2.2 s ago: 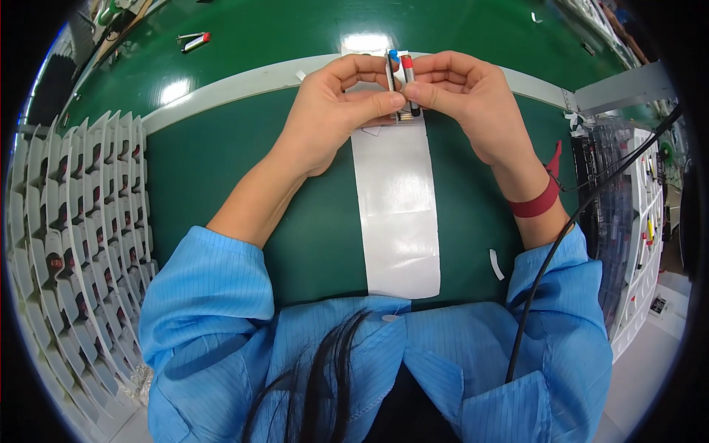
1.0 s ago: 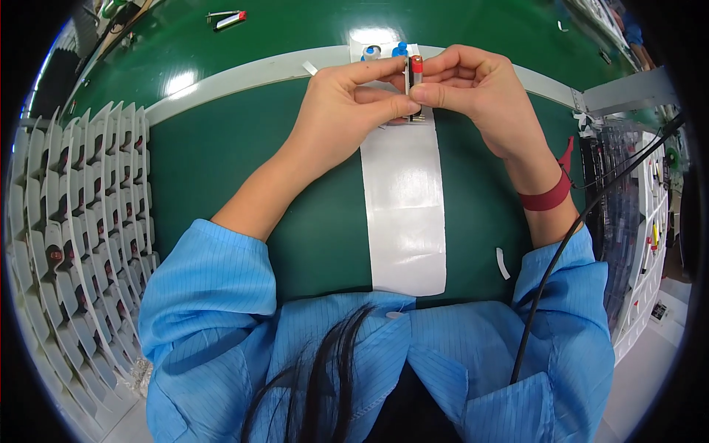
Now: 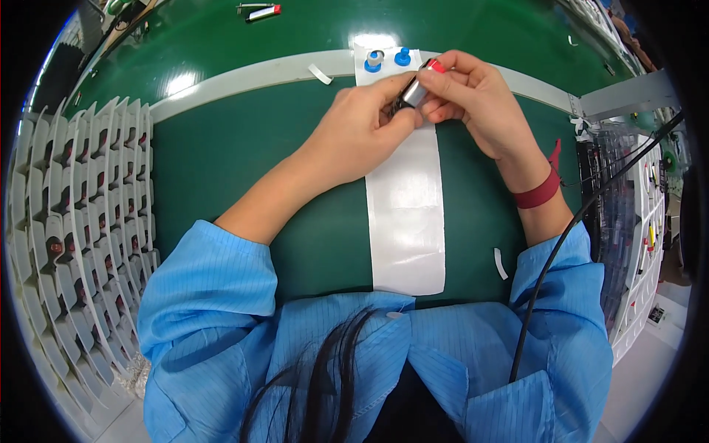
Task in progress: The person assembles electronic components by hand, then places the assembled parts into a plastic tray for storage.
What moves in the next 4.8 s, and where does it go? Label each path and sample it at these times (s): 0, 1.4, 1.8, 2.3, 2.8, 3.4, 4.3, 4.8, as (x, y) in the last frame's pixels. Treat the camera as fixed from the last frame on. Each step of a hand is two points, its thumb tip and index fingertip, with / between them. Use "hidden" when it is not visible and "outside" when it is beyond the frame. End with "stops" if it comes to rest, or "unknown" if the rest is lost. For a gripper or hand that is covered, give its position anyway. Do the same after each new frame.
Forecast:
black circuit board with red-tipped battery: (415, 90) hidden (503, 32) stops
black circuit board with red-tipped battery: (260, 12) (351, 2) (391, 52) (367, 129) (366, 111) (391, 88) (382, 89) (402, 109)
small white adhesive strip: hidden (389, 112) (389, 112) (413, 109) (447, 105) (402, 74) (397, 74) (417, 100)
left hand: (416, 118)/(421, 92) outside (370, 35)/(382, 29) (374, 99)/(381, 103) (374, 82)/(385, 79) (379, 58)/(395, 67) (385, 59)/(397, 68) (407, 86)/(426, 90)
right hand: (424, 77)/(424, 78) (460, 11)/(453, 8) (424, 68)/(421, 57) (413, 100)/(411, 76) (484, 105)/(493, 86) (440, 66)/(449, 57) (431, 68)/(441, 60) (440, 77)/(439, 66)

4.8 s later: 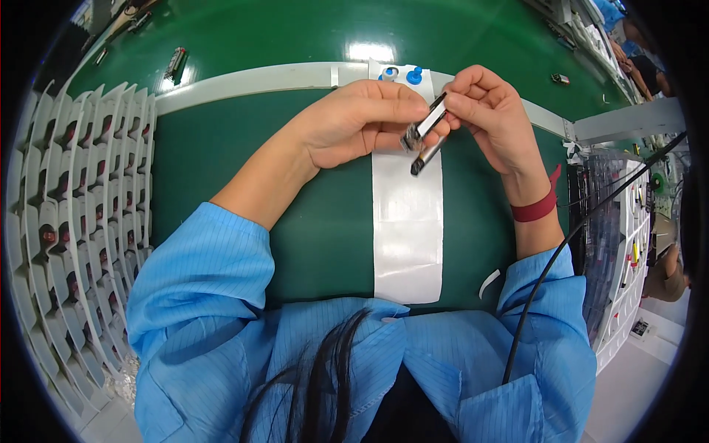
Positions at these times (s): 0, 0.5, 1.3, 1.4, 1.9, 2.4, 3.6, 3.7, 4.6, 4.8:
black circuit board with red-tipped battery: (427, 130) (419, 125) (423, 126) (426, 132) (411, 108) (415, 96) (422, 98) (422, 98) (424, 102) (419, 111)
small white adhesive strip: (431, 119) (423, 118) (427, 116) (431, 122) (413, 98) hidden hidden hidden hidden hidden
left hand: (421, 104)/(436, 109) (421, 114)/(428, 101) (425, 121)/(431, 101) (427, 124)/(433, 104) (409, 94)/(427, 83) (405, 88)/(420, 76) (421, 108)/(418, 72) (420, 108)/(417, 72) (427, 123)/(430, 83) (425, 131)/(431, 85)
right hand: (451, 97)/(449, 87) (438, 107)/(444, 91) (446, 99)/(456, 87) (449, 100)/(457, 89) (486, 94)/(486, 85) (439, 92)/(412, 93) (435, 100)/(433, 81) (434, 101)/(432, 81) (431, 95)/(431, 86) (437, 89)/(432, 87)

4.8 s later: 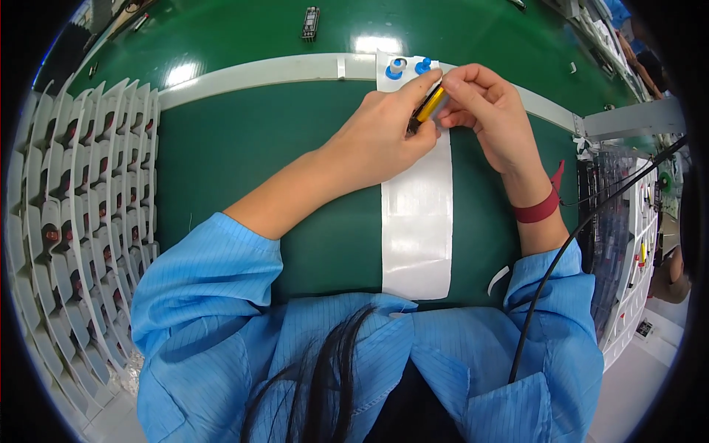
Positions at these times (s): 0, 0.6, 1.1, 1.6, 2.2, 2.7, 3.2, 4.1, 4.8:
black circuit board with red-tipped battery: (429, 105) (437, 96) (505, 34) (540, 32) stops
black circuit board with red-tipped battery: hidden hidden hidden outside outside outside (492, 58) (447, 79) (448, 84)
small white adhesive strip: hidden hidden (406, 118) (401, 131) (389, 148) (424, 86) (459, 23) (440, 74) (440, 83)
left hand: (435, 125)/(441, 78) (428, 113)/(438, 83) (362, 15)/outside (373, 12)/(352, 3) outside outside (417, 59)/(428, 61) (408, 67)/(419, 68) (414, 76)/(424, 79)
right hand: (447, 83)/(442, 80) (456, 81)/(447, 81) (520, 33)/(522, 36) (413, 120)/(418, 108) (417, 129)/(420, 118) (424, 124)/(436, 85) (469, 81)/(498, 27) (472, 68)/(470, 48) (469, 70)/(470, 52)

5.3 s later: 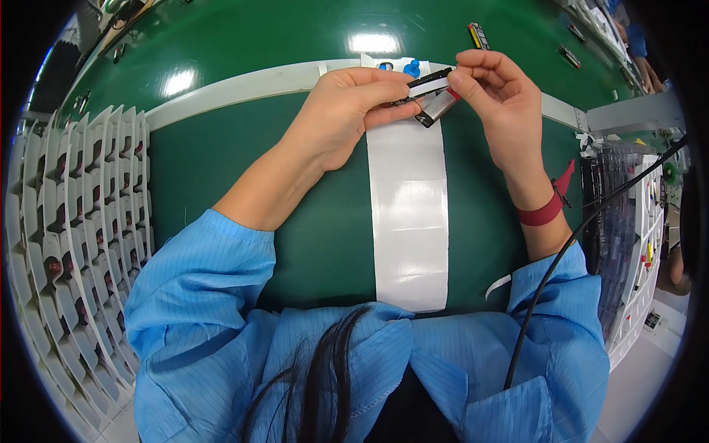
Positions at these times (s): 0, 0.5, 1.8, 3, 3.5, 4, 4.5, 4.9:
black circuit board with red-tipped battery: (432, 97) (435, 97) (435, 127) (422, 86) (434, 91) (433, 91) (441, 89) (437, 99)
small white adhesive strip: (429, 86) (431, 89) (432, 116) (407, 72) hidden hidden hidden hidden
left hand: (401, 82)/(413, 83) (409, 88)/(416, 89) (428, 115)/(444, 102) (405, 78)/(428, 58) (410, 86)/(428, 66) (416, 97)/(421, 68) (425, 103)/(423, 64) (426, 117)/(429, 69)
right hand: (455, 77)/(458, 59) (456, 77)/(465, 66) (448, 103)/(454, 85) (486, 72)/(478, 63) (442, 82)/(420, 86) (445, 84)/(429, 74) (438, 96)/(441, 76) (434, 101)/(441, 82)

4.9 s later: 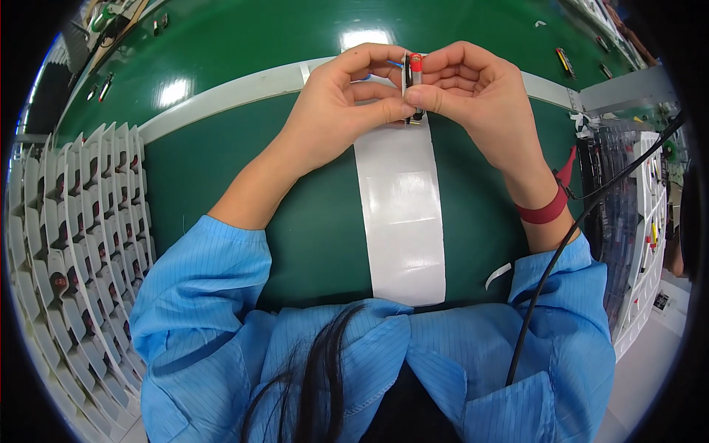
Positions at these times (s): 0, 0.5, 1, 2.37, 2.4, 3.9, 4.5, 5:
black circuit board with red-tipped battery: (412, 87) (414, 87) (417, 83) (488, 23) (491, 24) (517, 14) stops
black circuit board with red-tipped battery: hidden hidden hidden outside outside (399, 111) (317, 184) (294, 179)
left hand: (408, 108)/(409, 59) (407, 109)/(410, 61) (415, 118)/(416, 59) (386, 77)/(392, 46) (383, 70)/(391, 43) (379, 69)/(393, 74) (309, 152)/(319, 142) (400, 204)/(415, 145)
right hand: (414, 91)/(422, 71) (413, 93)/(422, 75) (414, 93)/(428, 80) (502, 15)/(503, 14) (504, 17)/(506, 16) (420, 179)/(417, 168) (365, 74)/(368, 56) (400, 57)/(409, 52)

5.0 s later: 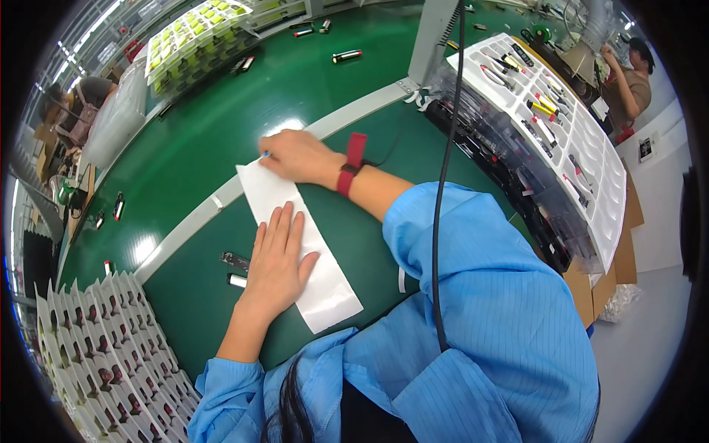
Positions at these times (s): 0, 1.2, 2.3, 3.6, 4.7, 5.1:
long glossy white backing sheet: (299, 248) (353, 269) (342, 286) (368, 273) (377, 290) (386, 305)
long white sheet of adhesive strips: hidden hidden hidden (276, 206) (271, 209) (299, 213)
stack of long white adhesive sheets: hidden hidden hidden (439, 254) (455, 249) (442, 179)
left hand: (314, 257)/(298, 215) (340, 250)/(340, 242) (326, 259)/(325, 254) (356, 228)/(349, 220) (355, 242)/(349, 236) (367, 256)/(364, 252)

